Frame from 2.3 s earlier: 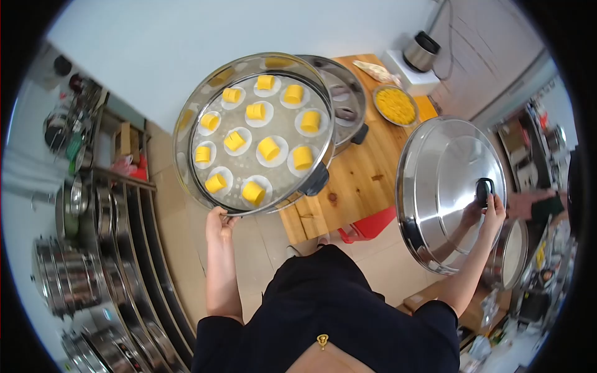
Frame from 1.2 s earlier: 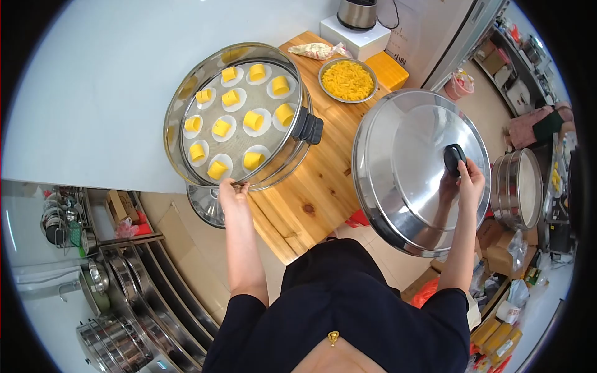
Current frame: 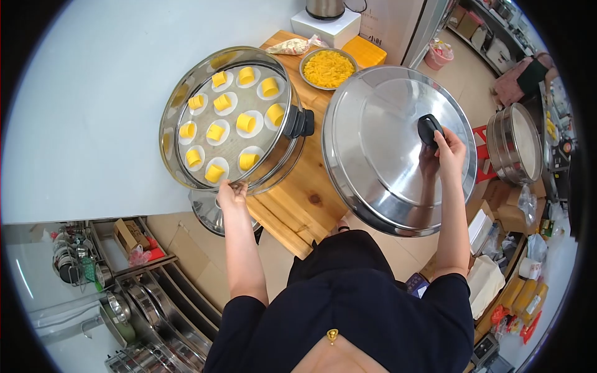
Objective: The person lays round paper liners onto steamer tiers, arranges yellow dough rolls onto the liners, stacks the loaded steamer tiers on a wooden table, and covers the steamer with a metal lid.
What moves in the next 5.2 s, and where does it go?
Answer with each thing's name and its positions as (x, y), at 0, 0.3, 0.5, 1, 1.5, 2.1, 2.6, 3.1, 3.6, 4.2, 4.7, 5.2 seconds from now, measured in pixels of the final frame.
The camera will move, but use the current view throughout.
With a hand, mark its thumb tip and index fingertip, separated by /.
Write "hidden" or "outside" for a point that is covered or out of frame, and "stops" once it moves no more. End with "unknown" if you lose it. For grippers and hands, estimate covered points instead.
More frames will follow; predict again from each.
steel steamer tier loaded with yellow rolls: (229, 119) (227, 121) (387, 80) stops
large metal lid with black knob: (399, 149) (382, 145) (393, 167) (441, 219) (389, 185) (374, 174) (401, 169) (413, 166) stops
plastic pack of round paper liners: hidden hidden hidden hidden hidden hidden hidden hidden (548, 153) (548, 153) (548, 153) (546, 136)
left hand: (228, 178)/(231, 179) (223, 177)/(234, 180) (220, 186)/(229, 187) (343, 240)/(337, 235) (367, 268)/(363, 265) (364, 260)/(360, 258) (425, 210)/(420, 208) (452, 172)/(450, 174) (456, 52)/(456, 53) (496, 68)/(495, 68) (496, 60)/(493, 59) (541, 103)/(541, 105)
right hand: (437, 132)/(438, 126) (423, 123)/(425, 118) (435, 154)/(435, 148) (455, 212)/(456, 208) (389, 185)/(390, 181) (368, 176)/(368, 173) (414, 193)/(410, 185) (492, 169)/(491, 170) (521, 108)/(521, 110) (547, 154)/(545, 158) (546, 157)/(545, 162) (543, 138)/(543, 141)

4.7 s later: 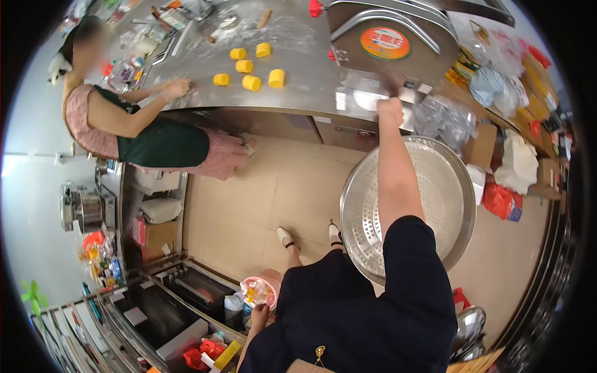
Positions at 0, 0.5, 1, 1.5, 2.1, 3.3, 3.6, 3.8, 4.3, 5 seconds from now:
plastic pack of round paper liners: (370, 99) (365, 139) (402, 227) (440, 257) (450, 274) (457, 267) (452, 267) (450, 270) (448, 279) (453, 273)
round white paper liner: hidden hidden hidden hidden hidden hidden hidden (442, 242) (446, 202) (446, 202)
left hand: (268, 305)/(268, 305) (281, 186)/(284, 181) (380, 209)/(386, 204) (424, 244)/(422, 246) (423, 176)/(422, 177) (452, 253)/(449, 253) (447, 252)/(446, 253) (448, 232)/(448, 232) (443, 194)/(442, 194) (448, 257)/(446, 257)
right hand: (382, 104)/(389, 105) (373, 149)/(376, 144) (402, 239)/(409, 225) (443, 262)/(445, 251) (450, 280)/(452, 272) (454, 272)/(457, 265) (448, 272)/(451, 265) (448, 274)/(451, 269) (446, 284)/(449, 279) (450, 276)/(453, 270)

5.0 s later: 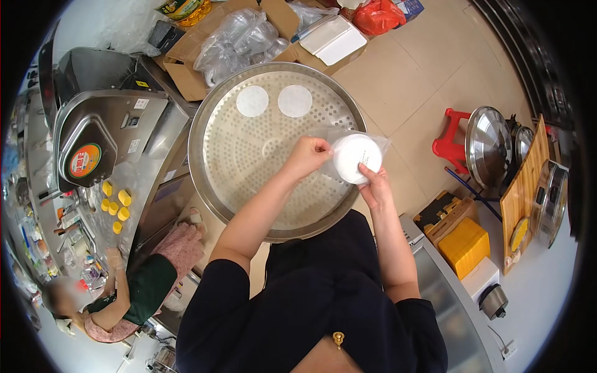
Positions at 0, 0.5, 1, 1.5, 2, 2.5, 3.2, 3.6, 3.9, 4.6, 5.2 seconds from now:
plastic pack of round paper liners: (357, 159) (392, 173) (378, 167) (371, 181) (402, 195) (369, 183) (378, 177) (338, 181) (323, 182) (314, 184) (292, 182)
left hand: (332, 154)/(333, 154) (312, 132)/(311, 132) (345, 156)/(346, 153) (348, 175)/(347, 176) (320, 171)/(319, 171) (333, 186)/(334, 183) (282, 198)/(282, 197) (293, 193)/(291, 187) (283, 191)/(284, 186) (235, 190)/(233, 189) (220, 205)/(223, 188)
right hand: (360, 164)/(361, 152) (395, 179)/(398, 168) (384, 174)/(385, 162) (375, 188)/(377, 176) (404, 202)/(407, 191) (372, 192)/(373, 179) (377, 185)/(379, 171) (336, 189)/(337, 175) (320, 190)/(319, 176) (311, 189)/(311, 176) (280, 189)/(277, 169)

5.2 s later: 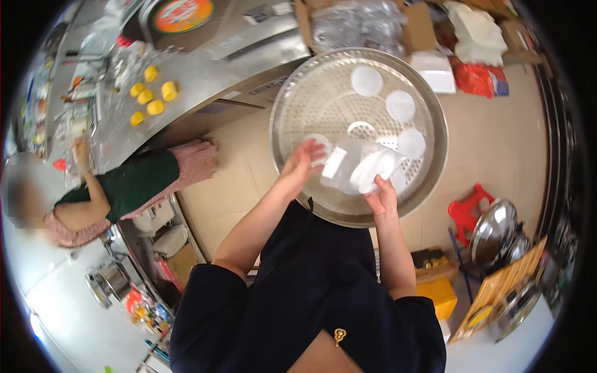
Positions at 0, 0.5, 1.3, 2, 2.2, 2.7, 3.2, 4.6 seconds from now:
plastic pack of round paper liners: (372, 172) (239, 97) (263, 58) stops
yellow dough roll: (169, 90) (169, 90) (169, 90) (169, 96) (164, 126) (180, 171) (186, 165) (370, 83)
yellow dough roll: (155, 107) (155, 107) (155, 107) (155, 107) (155, 107) (154, 108) (153, 109) (403, 107)
left hand: (317, 156)/(316, 140) (222, 112)/(224, 106) (172, 102)/(164, 98) (170, 100)/(161, 89) (167, 126)/(154, 120) (184, 171)/(172, 164) (190, 166)/(178, 156) (368, 92)/(375, 76)
right hand: (375, 174)/(375, 155) (245, 101)/(252, 94) (268, 57)/(281, 54) (197, 90)/(197, 77) (158, 105)/(154, 92) (149, 112)/(146, 111) (157, 113)/(151, 107) (392, 146)/(420, 135)

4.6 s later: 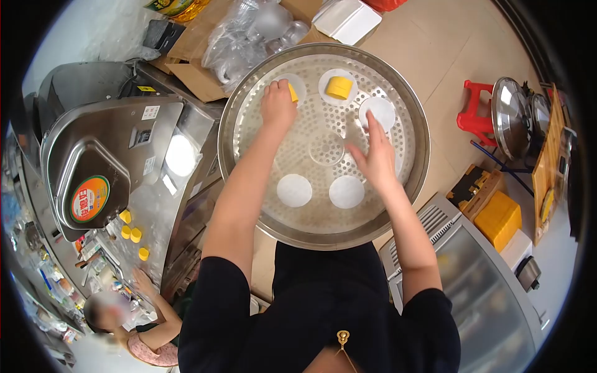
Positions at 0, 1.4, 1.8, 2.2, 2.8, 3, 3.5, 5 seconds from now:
yellow dough roll: (135, 235) (135, 235) (135, 234) (135, 233) (177, 247) (224, 245) (270, 232) (385, 166)
yellow dough roll: (125, 216) (125, 216) (124, 217) (130, 215) (262, 195) (364, 140) (376, 112) (379, 115)
left hand: (294, 104)/(287, 83) (140, 247)/(126, 250) (137, 232)/(127, 238) (135, 231)/(128, 236) (179, 247)/(164, 242) (230, 250)/(210, 236) (283, 239)/(258, 219) (216, 259)/(196, 255)
right hand: (352, 146)/(372, 112) (188, 244)/(176, 233) (126, 222)/(115, 221) (125, 222)/(122, 220) (251, 213)/(256, 190) (357, 152)/(370, 134) (372, 126)/(392, 103) (283, 234)/(278, 218)

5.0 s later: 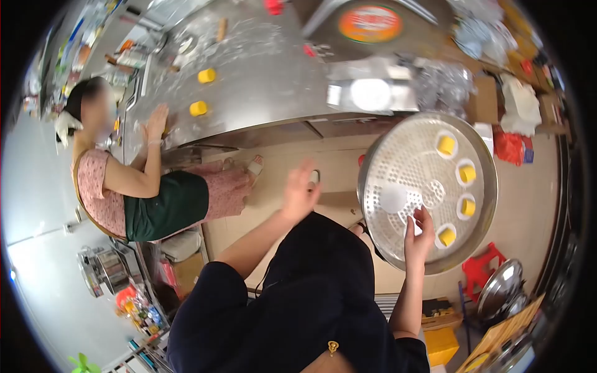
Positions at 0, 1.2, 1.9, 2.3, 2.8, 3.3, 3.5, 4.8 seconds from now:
round white paper liner: (416, 232) (416, 232) (416, 232) (416, 232) (416, 232) (416, 236) (416, 235) (428, 235)
yellow dough roll: (206, 76) (193, 86) (423, 234) (424, 233) (421, 237) (421, 238) (419, 236) (427, 236)
yellow dough roll: (198, 108) (201, 109) (354, 182) (396, 198) stops
left hand: (319, 185)/(312, 164) (205, 103)/(193, 100) (367, 197)/(369, 167) (398, 211)/(416, 193) (394, 211)/(414, 196) (402, 217)/(417, 197) (397, 230)/(410, 212) (339, 90)/(337, 84)
right hand: (411, 219)/(422, 207) (198, 91)/(193, 81) (415, 234)/(432, 233) (416, 234)/(432, 231) (412, 243)/(426, 236) (427, 240)/(432, 242) (427, 244)/(430, 243) (420, 172)/(424, 167)

